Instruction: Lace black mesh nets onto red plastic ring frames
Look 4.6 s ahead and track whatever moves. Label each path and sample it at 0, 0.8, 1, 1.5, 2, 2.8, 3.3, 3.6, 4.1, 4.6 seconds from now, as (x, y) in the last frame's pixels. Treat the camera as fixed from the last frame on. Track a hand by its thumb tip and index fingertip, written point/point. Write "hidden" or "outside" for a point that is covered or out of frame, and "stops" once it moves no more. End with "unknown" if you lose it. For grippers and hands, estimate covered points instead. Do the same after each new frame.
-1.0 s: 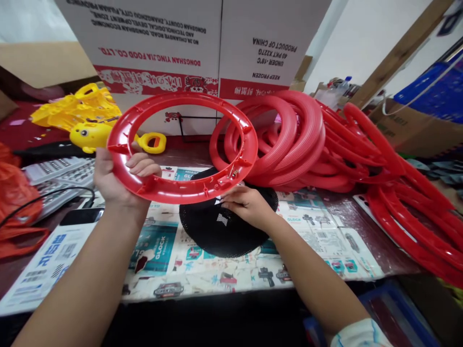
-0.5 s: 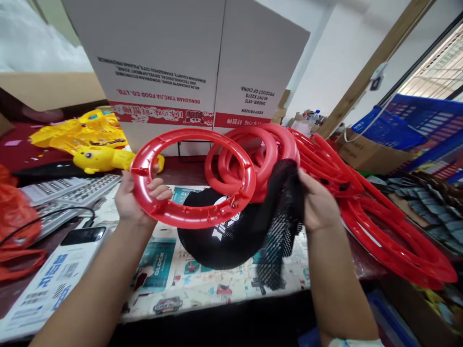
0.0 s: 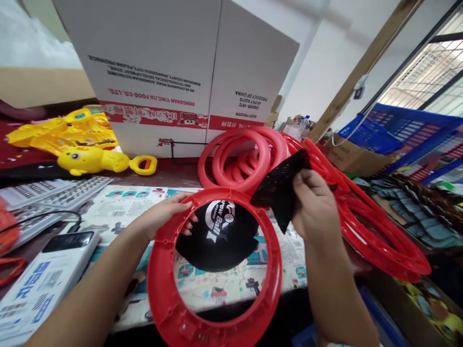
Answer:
red plastic ring frame: (215, 268) (216, 262) (218, 258) (212, 257) (208, 261) (213, 257) (200, 268) stops
black mesh net with white logo: (282, 188) (221, 219) (223, 224) (220, 238) (216, 244) (223, 263) (209, 254) stops
left hand: (196, 205)/(198, 200) (209, 204)/(217, 203) (208, 206)/(217, 200) (217, 226)/(212, 219) (213, 218)/(206, 223) (215, 240)/(207, 244) (207, 209)/(204, 214) (206, 213)/(201, 218) (200, 210)/(196, 215) (201, 208)/(194, 216)
right hand: (296, 173)/(299, 174) (226, 223)/(212, 222) (232, 219)/(232, 201) (231, 220)/(223, 208) (217, 224)/(217, 201) (220, 224)/(222, 229) (215, 211)/(214, 218) (214, 215)/(213, 213) (213, 217)/(206, 218) (212, 217)/(203, 214)

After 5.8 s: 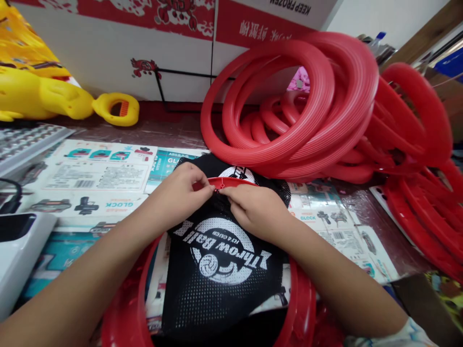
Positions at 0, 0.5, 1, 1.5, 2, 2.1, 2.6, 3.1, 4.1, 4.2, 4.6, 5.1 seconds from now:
red plastic ring frame: (210, 284) (213, 274) (215, 279) (215, 277) (215, 278) (214, 278) (214, 277) (212, 285) (220, 286) (220, 287) (217, 288) (220, 285)
left hand: (214, 184)/(206, 192) (211, 185)/(208, 195) (218, 190)/(222, 190) (217, 192)/(224, 188) (218, 193)/(230, 186) (218, 193)/(231, 187) (218, 195)/(228, 191) (201, 203)/(211, 190) (219, 207)/(232, 195) (219, 205)/(231, 196) (214, 201)/(224, 191) (205, 205)/(216, 184)
right hand: (231, 200)/(219, 192) (237, 186)/(227, 181) (238, 191)/(225, 191) (238, 190)/(227, 189) (241, 189)/(233, 191) (241, 189)/(234, 192) (240, 193)/(235, 196) (238, 196)/(227, 194) (245, 192)/(226, 187) (245, 192)/(226, 189) (244, 193)/(237, 191) (234, 201)/(239, 200)

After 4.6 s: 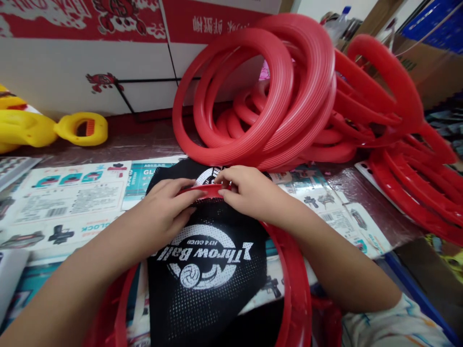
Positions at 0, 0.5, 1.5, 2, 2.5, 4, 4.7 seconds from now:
red plastic ring frame: (204, 291) (209, 287) (207, 284) (205, 290) (211, 283) (210, 291) (204, 291)
black mesh net with white logo: (203, 262) (200, 262) (198, 259) (198, 261) (200, 260) (192, 268) (191, 264)
left hand: (193, 204)/(205, 192) (186, 209)/(195, 186) (202, 203)/(208, 189) (201, 204)/(205, 195) (201, 205)/(211, 194) (198, 206)/(201, 211) (197, 200)/(194, 204)
right hand: (222, 190)/(215, 189) (214, 200)/(220, 198) (212, 199)/(217, 195) (215, 190)/(217, 196) (220, 189)/(220, 195) (218, 208)/(221, 213) (215, 203)/(206, 204)

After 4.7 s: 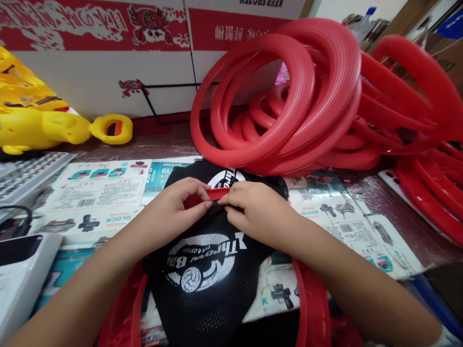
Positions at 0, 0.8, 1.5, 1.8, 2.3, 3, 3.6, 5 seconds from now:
black mesh net with white logo: (203, 265) (204, 266) (209, 266) (210, 264) (209, 265) (202, 262) (202, 263) (209, 253)
left hand: (211, 202)/(208, 205) (211, 199)/(210, 206) (219, 207)/(225, 201) (220, 214)/(222, 208) (219, 211)/(229, 206) (205, 202)/(211, 193) (211, 207)/(221, 190) (216, 210)/(223, 195)
right hand: (228, 206)/(219, 206) (229, 209)/(228, 212) (233, 205)/(224, 202) (241, 201)/(231, 198) (243, 200)/(233, 198) (232, 205)/(245, 214) (231, 202)/(236, 207) (237, 191)/(230, 194)

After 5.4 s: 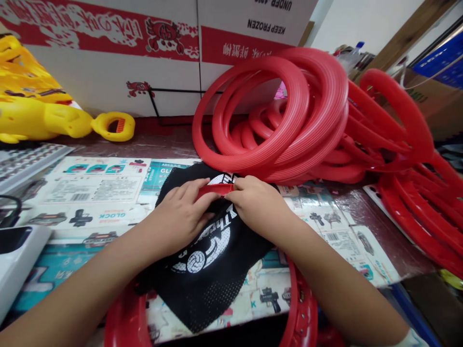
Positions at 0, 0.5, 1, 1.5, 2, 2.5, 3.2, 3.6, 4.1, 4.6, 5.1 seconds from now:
black mesh net with white logo: (201, 254) (201, 254) (195, 264) (196, 261) (198, 259) (199, 259) (197, 263) (196, 263) (197, 258) stops
left hand: (210, 211)/(216, 193) (214, 209)/(217, 179) (210, 210)/(210, 188) (216, 211)/(227, 203) (216, 213)/(230, 200) (216, 213)/(228, 203) (200, 209)/(219, 195) (201, 211)/(213, 200) (207, 209)/(221, 202) (208, 209)/(223, 203) (204, 209)/(224, 201)
right hand: (234, 196)/(227, 198) (235, 211)/(249, 214) (238, 209)/(232, 202) (241, 201)/(230, 201) (244, 200)/(234, 200) (246, 200)/(238, 200) (239, 206)/(228, 206) (234, 214)/(226, 219) (239, 199)/(223, 200) (239, 198)/(227, 202) (238, 200)/(228, 205)

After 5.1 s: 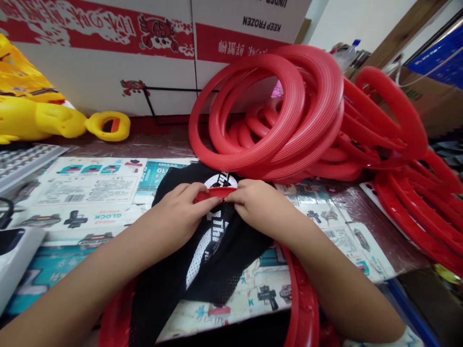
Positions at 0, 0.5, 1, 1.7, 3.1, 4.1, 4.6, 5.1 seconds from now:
black mesh net with white logo: (194, 258) (188, 264) (189, 263) (189, 263) (186, 275) (186, 275) (186, 275) (180, 278)
left hand: (201, 208)/(222, 200) (193, 210)/(208, 198) (203, 212)/(218, 197) (204, 211)/(220, 197) (210, 214)/(223, 201) (210, 213)/(223, 200) (209, 214)/(223, 200) (195, 209)/(201, 185)
right hand: (236, 199)/(226, 204) (232, 213)/(221, 216) (232, 201)/(226, 205) (232, 196)/(228, 202) (241, 199)/(229, 204) (238, 199)/(231, 199) (237, 197)/(230, 197) (233, 215)/(240, 219)

